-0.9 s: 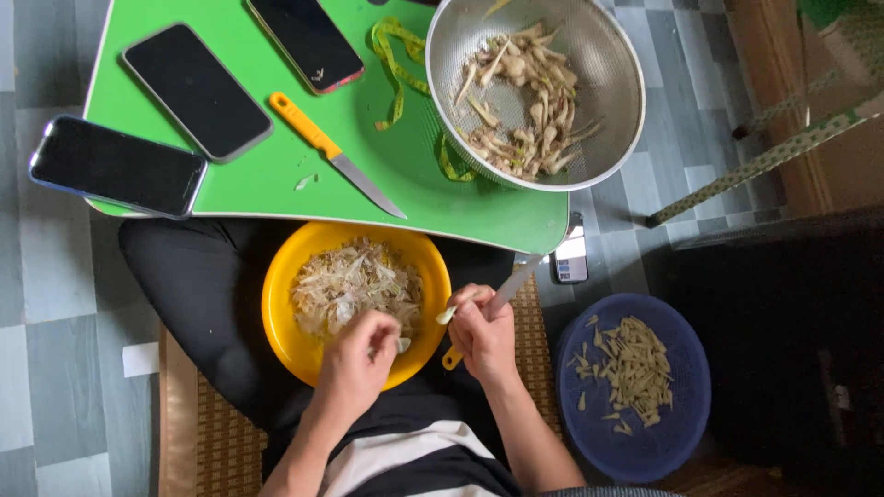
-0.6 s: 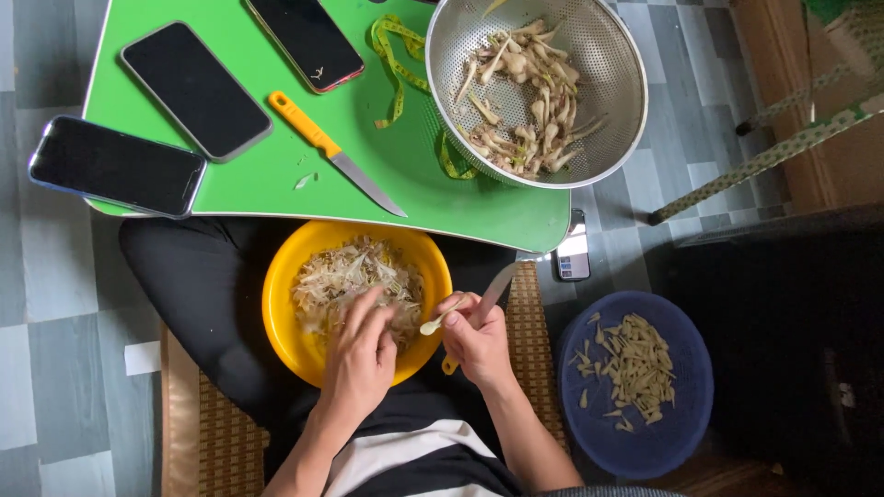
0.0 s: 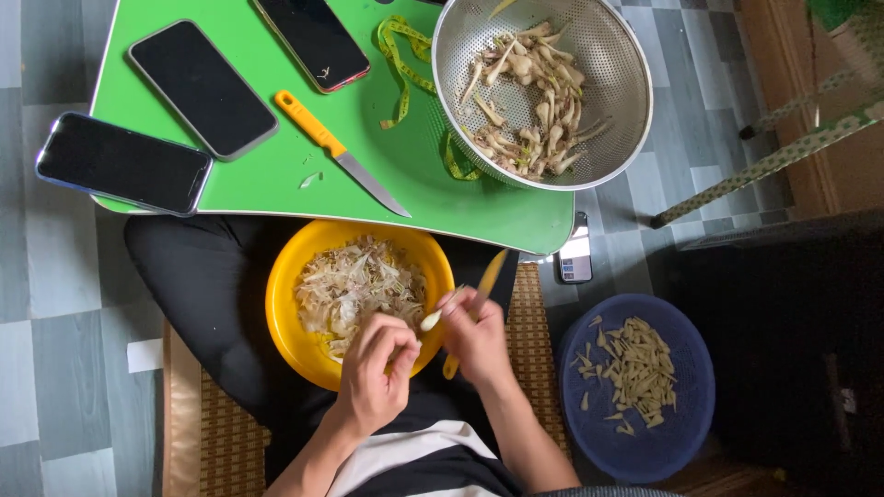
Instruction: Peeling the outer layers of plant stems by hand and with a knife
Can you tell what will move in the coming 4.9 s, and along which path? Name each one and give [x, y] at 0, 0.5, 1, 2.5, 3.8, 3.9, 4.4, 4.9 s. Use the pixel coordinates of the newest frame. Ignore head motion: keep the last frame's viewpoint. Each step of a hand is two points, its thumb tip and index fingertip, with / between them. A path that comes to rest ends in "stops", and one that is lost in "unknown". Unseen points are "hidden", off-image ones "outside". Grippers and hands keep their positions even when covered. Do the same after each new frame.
paring knife with yellow handle: [475, 312] [468, 316] [461, 320] [436, 329] [471, 335] [459, 327] [452, 316] [444, 336]
small pale bulb stem: [432, 319] [418, 321] [414, 329] [415, 338] [378, 321] [372, 322] [398, 322] [403, 332]
left hand: [410, 344]/[409, 350] [392, 327]/[398, 319] [393, 327]/[391, 329] [412, 345]/[409, 345] [386, 327]/[381, 318] [385, 332]/[381, 320] [384, 329]/[386, 314] [398, 329]/[395, 331]
right hand: [445, 301]/[441, 308] [431, 311]/[424, 312] [429, 318]/[419, 323] [434, 331]/[424, 288] [451, 344]/[432, 348] [421, 334]/[413, 323] [413, 320]/[409, 318] [408, 332]/[409, 329]

